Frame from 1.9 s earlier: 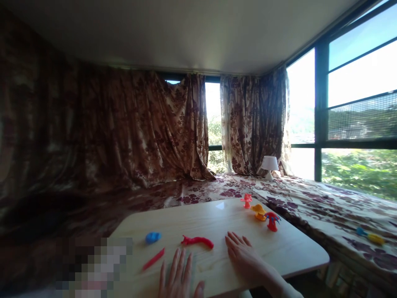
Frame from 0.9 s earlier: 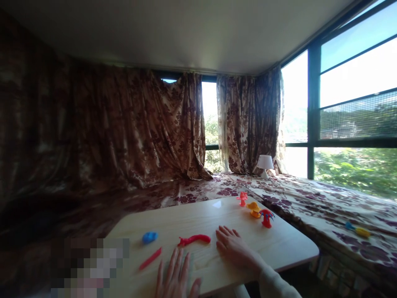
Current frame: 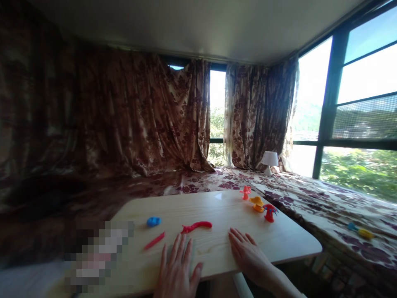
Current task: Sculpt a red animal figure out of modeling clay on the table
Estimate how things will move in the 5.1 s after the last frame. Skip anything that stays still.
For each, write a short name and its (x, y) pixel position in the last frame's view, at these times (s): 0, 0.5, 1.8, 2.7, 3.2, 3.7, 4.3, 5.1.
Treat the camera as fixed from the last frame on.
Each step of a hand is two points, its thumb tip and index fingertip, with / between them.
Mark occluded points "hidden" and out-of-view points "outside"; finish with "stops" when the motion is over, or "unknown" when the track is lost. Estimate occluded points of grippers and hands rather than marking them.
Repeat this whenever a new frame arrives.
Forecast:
right hand: (233, 245)/(227, 233) (236, 231)/(233, 223) (170, 263)/(170, 231) (165, 264)/(168, 228) (170, 257)/(174, 223) (195, 221)/(190, 214) (200, 245)/(191, 242) (197, 249)/(194, 257)

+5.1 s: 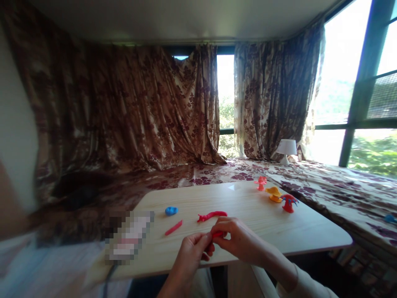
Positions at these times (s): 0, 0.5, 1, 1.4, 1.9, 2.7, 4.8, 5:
red clay strip: (217, 235) (221, 234) (238, 220) (222, 232) (217, 233) (218, 233) hidden hidden
left hand: (214, 231)/(214, 246) (214, 235)/(213, 247) (192, 227)/(198, 225) (210, 232)/(212, 226) (218, 233)/(218, 231) (221, 233)/(220, 232) unknown
right hand: (215, 237)/(212, 244) (218, 234)/(215, 241) (238, 220)/(233, 217) (225, 230)/(221, 231) (221, 233)/(217, 240) (219, 233)/(217, 233) (250, 232)/(249, 238) (248, 233)/(244, 240)

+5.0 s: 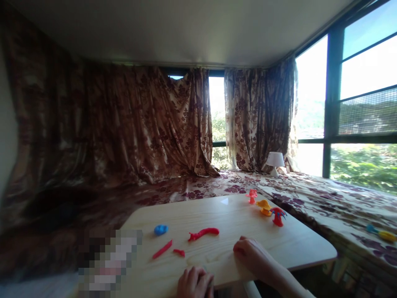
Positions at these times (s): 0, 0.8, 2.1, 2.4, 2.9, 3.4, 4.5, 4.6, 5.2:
right hand: (240, 250)/(236, 259) (248, 256)/(245, 264) (242, 244)/(237, 249) (250, 259)/(252, 273) (247, 252)/(240, 256) (239, 267)/(229, 255) (234, 257)/(228, 243) (231, 243)/(228, 232) (233, 239)/(230, 229)

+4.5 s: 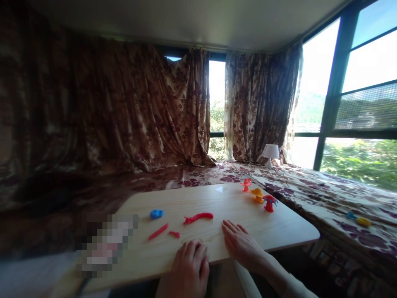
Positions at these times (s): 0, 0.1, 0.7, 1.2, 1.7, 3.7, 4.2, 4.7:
red clay strip: hidden hidden hidden (245, 223) (191, 258) hidden hidden hidden
left hand: (203, 259)/(207, 247) (203, 260)/(208, 248) (203, 261)/(208, 248) (204, 263)/(208, 248) (183, 226)/(199, 220) unknown
right hand: (226, 239)/(221, 227) (224, 227)/(221, 217) (225, 224)/(223, 215) (245, 223)/(240, 221) (194, 256)/(190, 259) (161, 245)/(161, 217) (156, 252)/(152, 227) (165, 245)/(164, 218)

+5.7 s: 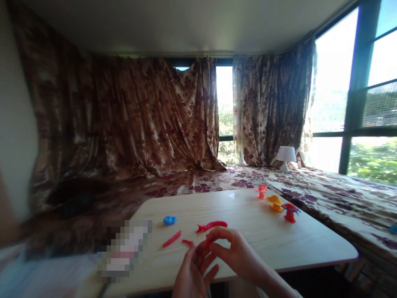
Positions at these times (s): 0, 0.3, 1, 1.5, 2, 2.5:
red clay strip: hidden (211, 249) (215, 248) (216, 250) (215, 253) (213, 257)
left hand: (198, 242)/(205, 242) (208, 247)/(207, 248) (211, 253)/(210, 251) (210, 252)/(214, 256) (212, 251)/(216, 262) (213, 251)/(214, 251)
right hand: (212, 245)/(205, 246) (212, 252)/(207, 253) (220, 249)/(217, 251) (217, 253)/(213, 248) (218, 248)/(216, 250) (216, 252)/(210, 256)

